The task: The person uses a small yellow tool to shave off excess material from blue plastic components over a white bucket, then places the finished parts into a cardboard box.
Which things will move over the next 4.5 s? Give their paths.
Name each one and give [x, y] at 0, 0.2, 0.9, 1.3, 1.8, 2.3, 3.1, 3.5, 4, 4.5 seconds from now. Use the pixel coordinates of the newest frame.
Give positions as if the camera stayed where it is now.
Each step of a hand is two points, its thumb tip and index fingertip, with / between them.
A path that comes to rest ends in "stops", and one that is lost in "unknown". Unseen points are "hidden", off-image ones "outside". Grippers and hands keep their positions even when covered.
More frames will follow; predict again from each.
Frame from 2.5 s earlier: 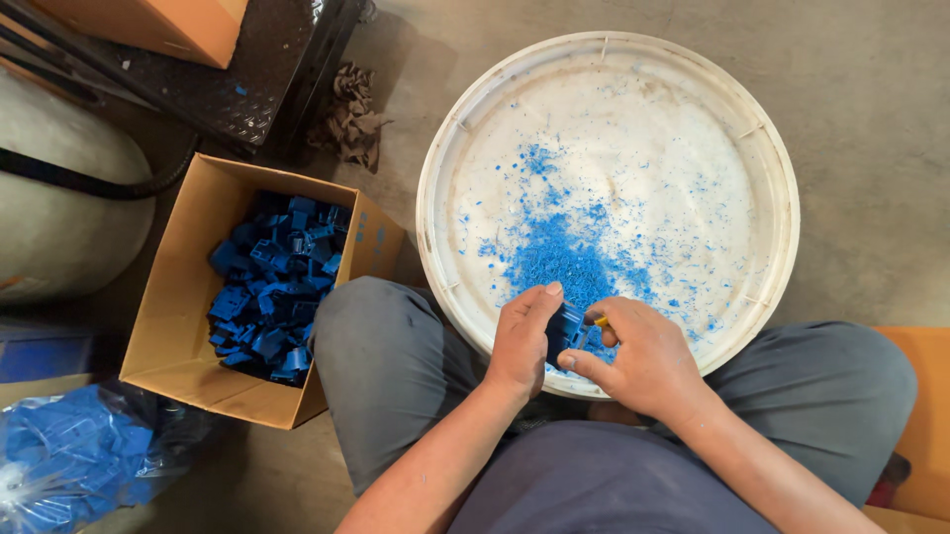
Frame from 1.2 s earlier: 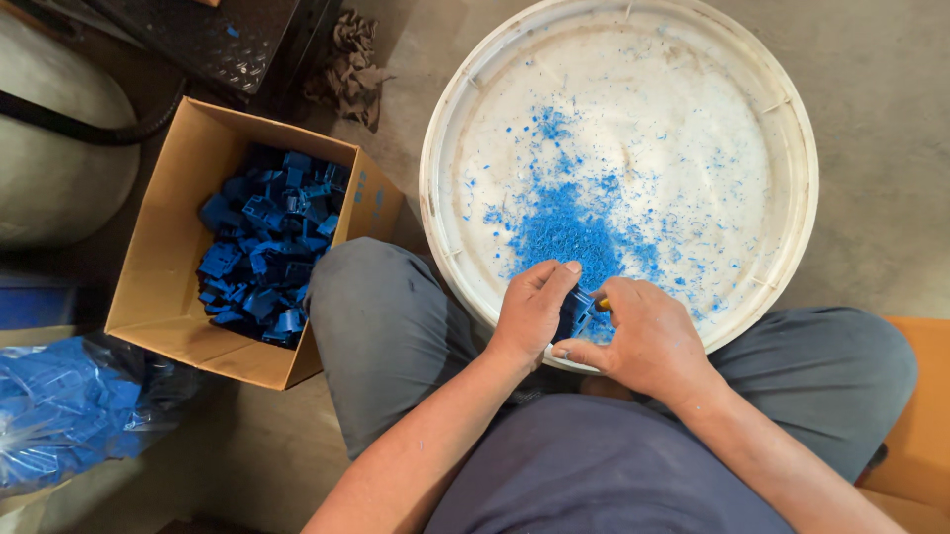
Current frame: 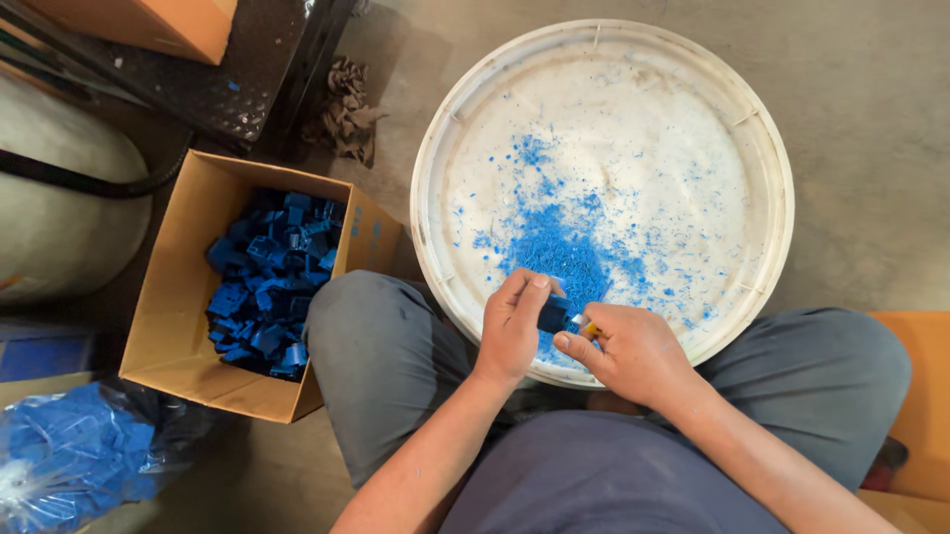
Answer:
blue plastic component: [554, 314] [561, 307] [556, 312] [558, 312] [558, 312] [548, 318] [544, 322] [547, 323] [534, 298] [557, 323]
small yellow shaving tool: [588, 328] [594, 315] [592, 317] [591, 323] [589, 325] [581, 326] [567, 328] [570, 326] [593, 298] [589, 315]
left hand: [545, 280]/[554, 298] [550, 292]/[552, 299] [560, 306]/[555, 309] [561, 307]/[553, 310] [561, 307]/[552, 308] [551, 283]/[549, 294] [541, 276]/[538, 301] [545, 276]/[541, 303] [556, 285]/[546, 288] [560, 281]/[555, 300]
right hand: [558, 341]/[593, 341] [559, 339]/[596, 334] [561, 333]/[597, 329] [561, 328]/[598, 335] [559, 328]/[595, 334] [581, 322]/[580, 340] [558, 338]/[560, 328] [559, 334]/[564, 318] [595, 308]/[584, 290] [550, 361]/[580, 317]

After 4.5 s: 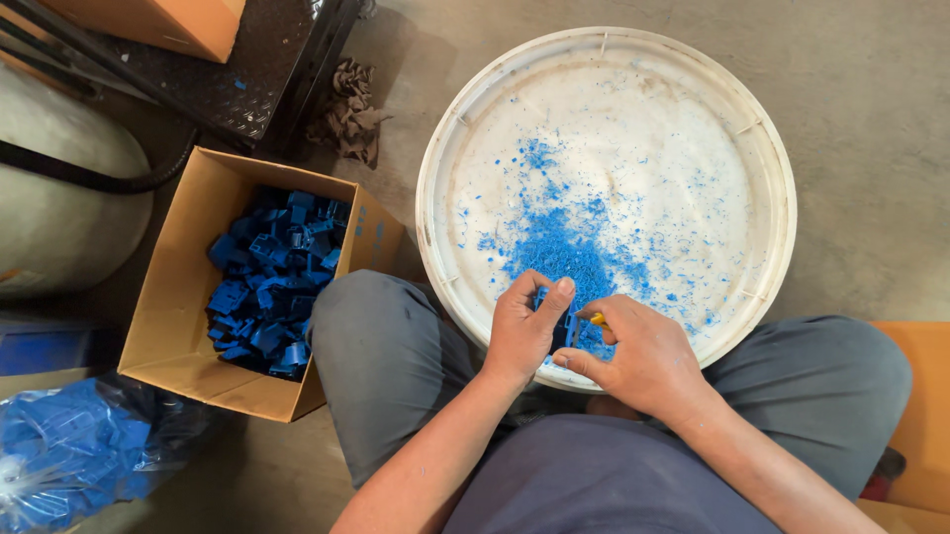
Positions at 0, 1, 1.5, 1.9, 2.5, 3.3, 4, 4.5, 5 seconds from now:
blue plastic component: [564, 325] [560, 326] [560, 331] [557, 325] [555, 323] [551, 325] [551, 308] stops
small yellow shaving tool: [597, 317] [591, 323] [587, 326] [583, 337] [584, 335] [579, 345] [586, 331] [589, 330] [585, 347]
left hand: [568, 283]/[562, 302] [570, 284]/[560, 305] [570, 286]/[560, 308] [565, 282]/[558, 304] [559, 277]/[554, 299] [551, 277]/[547, 300] [520, 271]/[530, 289] stops
right hand: [557, 363]/[587, 319] [555, 372]/[587, 322] [556, 377]/[585, 323] [557, 364]/[583, 338] [551, 363]/[589, 344] [546, 364]/[588, 352] [555, 337]/[589, 345] [555, 337]/[593, 348] [555, 349]/[592, 355]

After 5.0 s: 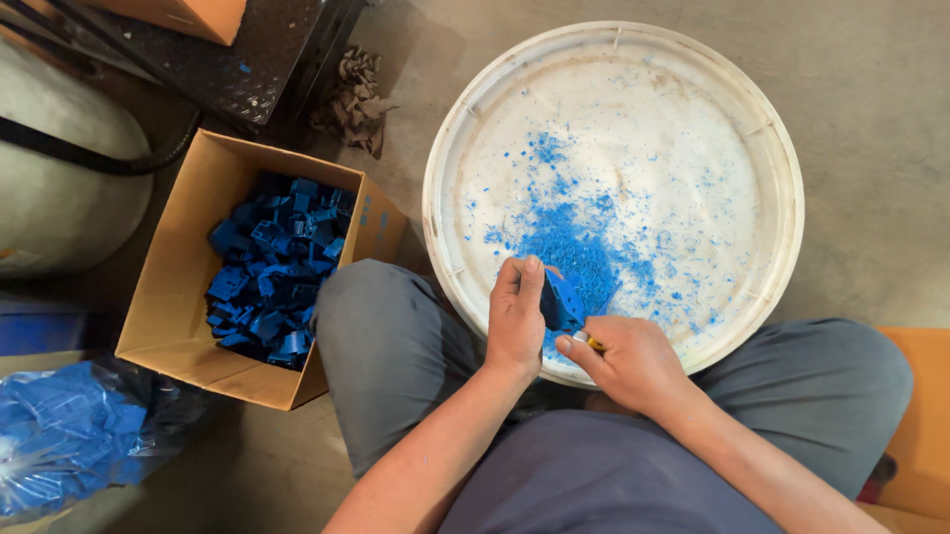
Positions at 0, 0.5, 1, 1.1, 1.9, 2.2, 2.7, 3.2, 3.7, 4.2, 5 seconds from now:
small yellow shaving tool: [594, 343] [594, 298] [580, 323] [587, 338] [612, 325] [583, 330] [617, 322] [607, 322] [603, 339] [597, 371] [593, 320]
left hand: [531, 262]/[542, 281] [551, 268]/[553, 290] [549, 268]/[552, 289] [550, 266]/[550, 287] [558, 270]/[555, 291] [550, 268]/[547, 289] [560, 273]/[556, 292] [559, 273]/[555, 290] [546, 267]/[546, 286] [536, 265]/[537, 284] [550, 267]/[539, 283]
right hand: [564, 343]/[600, 351] [595, 300]/[604, 299] [584, 321]/[591, 324] [581, 337]/[589, 340] [585, 328]/[603, 319] [582, 334]/[589, 340] [588, 323]/[604, 317] [585, 326]/[596, 323] [581, 358]/[580, 312] [575, 383]/[562, 339] [556, 351]/[578, 316]

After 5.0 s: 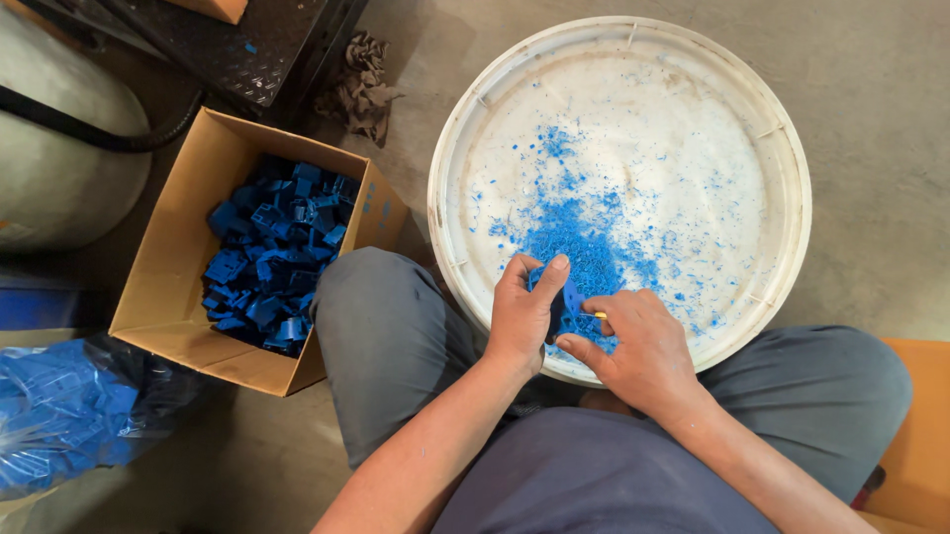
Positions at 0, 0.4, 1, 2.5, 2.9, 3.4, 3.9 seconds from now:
blue plastic component: [566, 307] [567, 304] [566, 304] [574, 311] [572, 311] [573, 303] [618, 306]
small yellow shaving tool: [601, 314] [595, 316] [592, 315] [600, 329] [598, 331] [623, 328] [656, 315]
left hand: [560, 260]/[547, 276] [562, 260]/[547, 278] [564, 260]/[549, 277] [555, 266]/[553, 289] [550, 264]/[550, 287] [542, 261]/[555, 271] [582, 292]/[571, 267]
right hand: [563, 345]/[586, 310] [562, 344]/[589, 316] [562, 341]/[586, 314] [574, 345]/[605, 334] [573, 341]/[605, 344] [592, 338]/[603, 334] [629, 314]/[633, 321]

